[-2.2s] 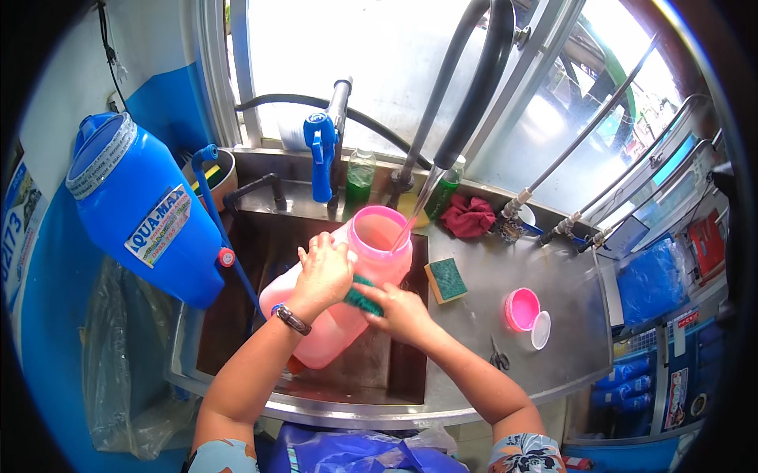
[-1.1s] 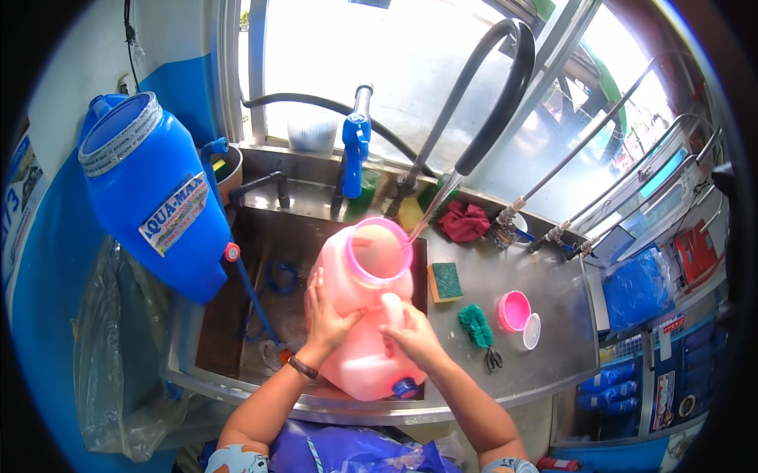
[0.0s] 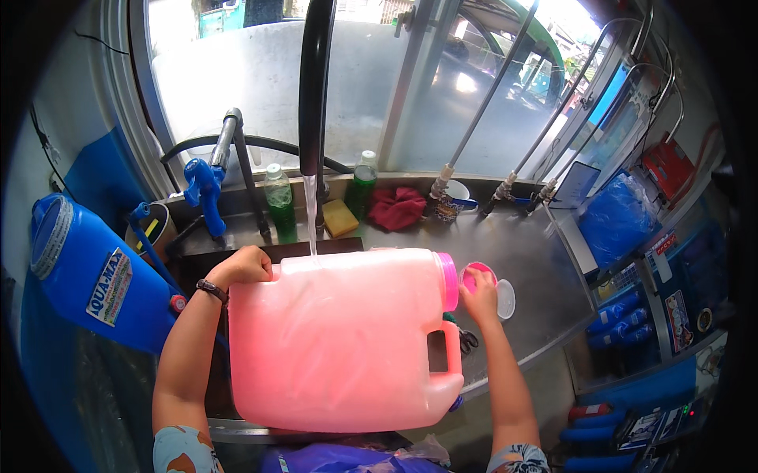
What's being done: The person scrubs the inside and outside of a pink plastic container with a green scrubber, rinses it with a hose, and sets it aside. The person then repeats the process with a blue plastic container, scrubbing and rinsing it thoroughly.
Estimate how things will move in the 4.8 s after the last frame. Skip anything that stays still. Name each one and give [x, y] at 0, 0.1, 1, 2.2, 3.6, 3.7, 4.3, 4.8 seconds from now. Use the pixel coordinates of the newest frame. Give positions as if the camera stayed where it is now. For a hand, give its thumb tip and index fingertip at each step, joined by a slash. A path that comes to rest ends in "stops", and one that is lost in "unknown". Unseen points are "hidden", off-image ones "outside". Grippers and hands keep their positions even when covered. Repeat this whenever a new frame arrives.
pink plastic container: [341, 339] [341, 340] [366, 360] [365, 362] [375, 364] [376, 367] [376, 362] [381, 363]
green bristle scrub brush: [450, 320] [449, 318] [313, 248] [422, 254] stops
green and yellow sponge: hidden hidden hidden [354, 240] [292, 271] [301, 272] [310, 271] [312, 272]
left hand: [274, 280]/[265, 279] [267, 282]/[262, 281] [309, 267]/[322, 270] [323, 266]/[334, 273] [303, 278]/[276, 246] [310, 273]/[282, 248] [315, 276]/[290, 247] [308, 282]/[297, 255]
right hand: [463, 287]/[471, 268] [434, 288]/[437, 268] [325, 270]/[300, 236] [360, 255]/[347, 231] [301, 276]/[290, 266] [308, 278]/[305, 274] [312, 270]/[331, 282] [320, 283]/[310, 275]

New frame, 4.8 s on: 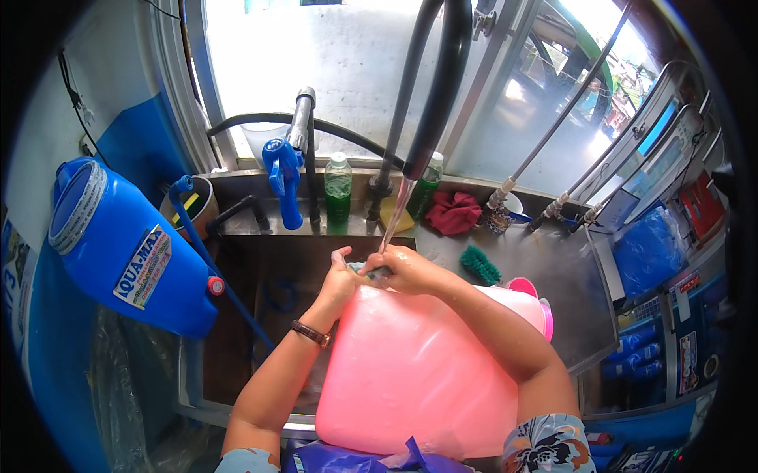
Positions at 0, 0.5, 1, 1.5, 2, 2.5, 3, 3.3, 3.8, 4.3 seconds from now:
green bristle scrub brush: [480, 265] [476, 265] [380, 283] [359, 274] [366, 270] [372, 270] [376, 262] [364, 262] [360, 270] [360, 273]
green and yellow sponge: [373, 272] [435, 236] stops
left hand: [360, 278]/[349, 249] [375, 278]/[383, 277] [366, 274]/[379, 271] [351, 272]/[362, 268] [357, 280]/[368, 276] [358, 276]/[365, 264] [359, 279]/[354, 255] [367, 275]/[340, 240] [353, 286]/[338, 243] [354, 289]/[358, 246]
right hand: [374, 282]/[365, 272] [465, 278]/[476, 245] [407, 285]/[368, 258] [375, 281]/[343, 268] [385, 278]/[350, 265] [389, 269]/[356, 257] [385, 275]/[362, 252] [380, 270]/[353, 253] [373, 265]/[357, 269] [374, 268]/[355, 269]

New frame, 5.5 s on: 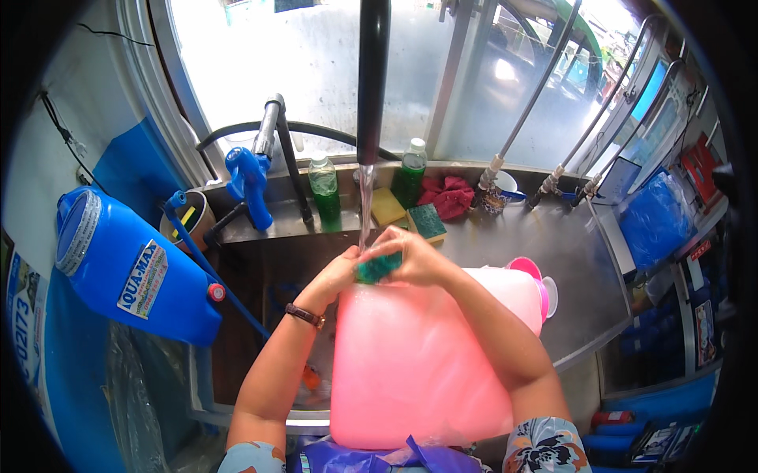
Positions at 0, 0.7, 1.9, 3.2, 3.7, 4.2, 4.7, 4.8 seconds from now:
pink plastic container: [426, 358] [426, 357] [425, 336] [344, 305] [362, 324] [368, 335] [363, 336] [370, 332]
green bristle scrub brush: [379, 267] [382, 262] [479, 236] stops
long blue brush with orange head: [231, 299] [231, 299] [231, 299] [231, 299] [254, 313] [250, 266] [464, 312] [509, 286]
left hand: [367, 254]/[375, 258] [366, 260]/[373, 258] [395, 240]/[379, 241] [275, 293]/[261, 287] [272, 314]/[261, 311] [281, 302]/[275, 304] [386, 367]/[387, 353] [389, 355]/[381, 337]
right hand: [385, 280]/[363, 255] [386, 277]/[366, 249] [540, 352]/[526, 351] [413, 300]/[417, 267] [376, 315]/[386, 293] [353, 320]/[353, 280] [609, 250]/[572, 278] [664, 252]/[626, 274]

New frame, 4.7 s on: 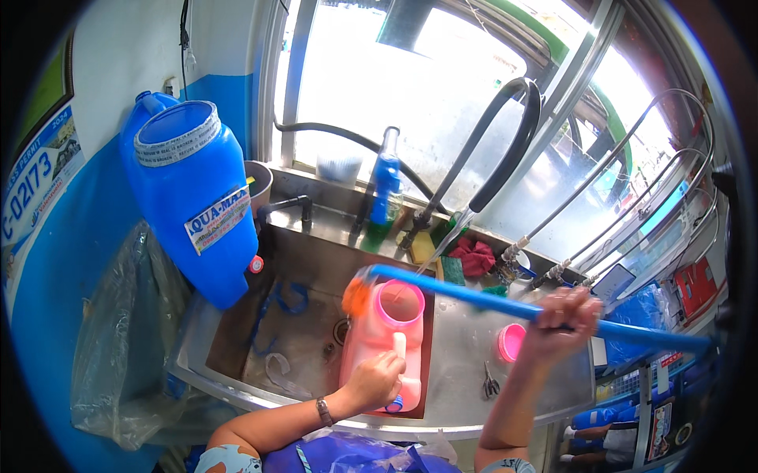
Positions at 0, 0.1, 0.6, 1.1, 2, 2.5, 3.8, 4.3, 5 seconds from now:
long blue brush with orange head: [527, 311] [551, 303] [435, 293] [404, 287] [402, 294] [402, 288] [402, 275] [400, 276] [402, 290]
left hand: [395, 378]/[400, 366] [394, 371]/[391, 355] [402, 348]/[391, 346] stops
right hand: [601, 304]/[574, 321] [635, 310]/[608, 323] [467, 265]/[468, 278] [414, 232]/[420, 251] [422, 241]/[424, 260] [406, 240]/[412, 257] [405, 222]/[415, 239] [396, 227]/[405, 240] [423, 231]/[424, 247]

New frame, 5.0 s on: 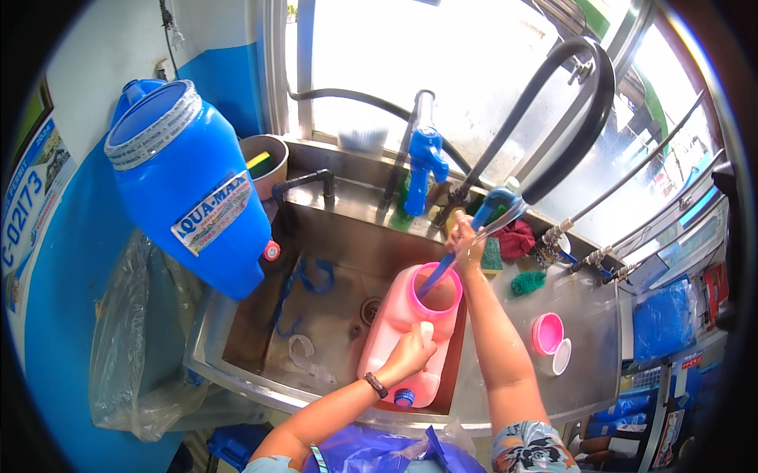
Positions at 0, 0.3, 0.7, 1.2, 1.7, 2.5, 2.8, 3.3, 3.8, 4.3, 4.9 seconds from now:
long blue brush with orange head: [435, 277] [437, 261] [444, 269] [447, 271] [566, 262] [413, 276] [342, 285] [348, 254] stops
green dish soap bottle: [403, 202] [403, 202] [403, 202] [403, 202] [403, 202] [403, 202] [403, 202] [403, 202] [403, 202] [358, 239] [370, 304]
left hand: [435, 343]/[421, 340] [428, 338]/[416, 333] [424, 333]/[414, 327] [425, 335]/[414, 330] [425, 333]/[412, 329] [418, 330]/[410, 325] [423, 332]/[419, 318] [427, 331]/[414, 334] [428, 334]/[415, 334] [400, 226]/[366, 212] [362, 303]/[362, 298]
right hand: [459, 209]/[460, 228] [466, 193]/[474, 211] [469, 213]/[469, 224] [462, 222]/[465, 241] [708, 182]/[690, 225] [481, 225]/[472, 240] [352, 232]/[357, 245] [427, 274]/[424, 275] [486, 337]/[485, 321] [394, 363]/[409, 329] [410, 371]/[422, 342]

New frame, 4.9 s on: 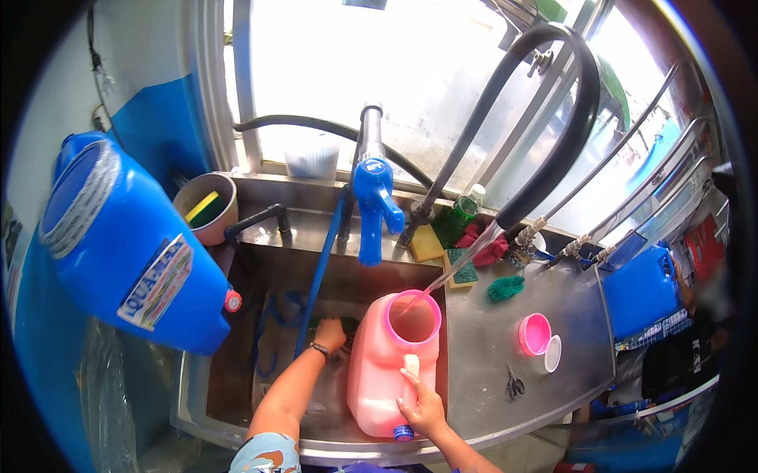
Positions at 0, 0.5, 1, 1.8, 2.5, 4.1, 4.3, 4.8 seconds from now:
pink plastic container: [393, 365] [394, 363] [393, 364] [395, 363] [434, 339] [345, 383] [347, 378] [345, 368]
long blue brush with orange head: [314, 293] [314, 293] [314, 293] [325, 275] [381, 381] stops
green dish soap bottle: [346, 331] [332, 330] [335, 280] [313, 193] stops
left hand: [338, 331]/[338, 325] [333, 350]/[326, 338] [350, 299]/[331, 271] [327, 279]/[319, 254] [324, 324]/[344, 322] [261, 259]/[247, 305] [267, 252]/[259, 291] [253, 258]/[249, 295]
right hand: [397, 401]/[405, 371] [396, 406]/[404, 378] [398, 400]/[405, 372] [393, 390]/[399, 367] [520, 362]/[514, 337] [390, 402]/[382, 396] [395, 403]/[387, 397] [395, 405]/[386, 398]

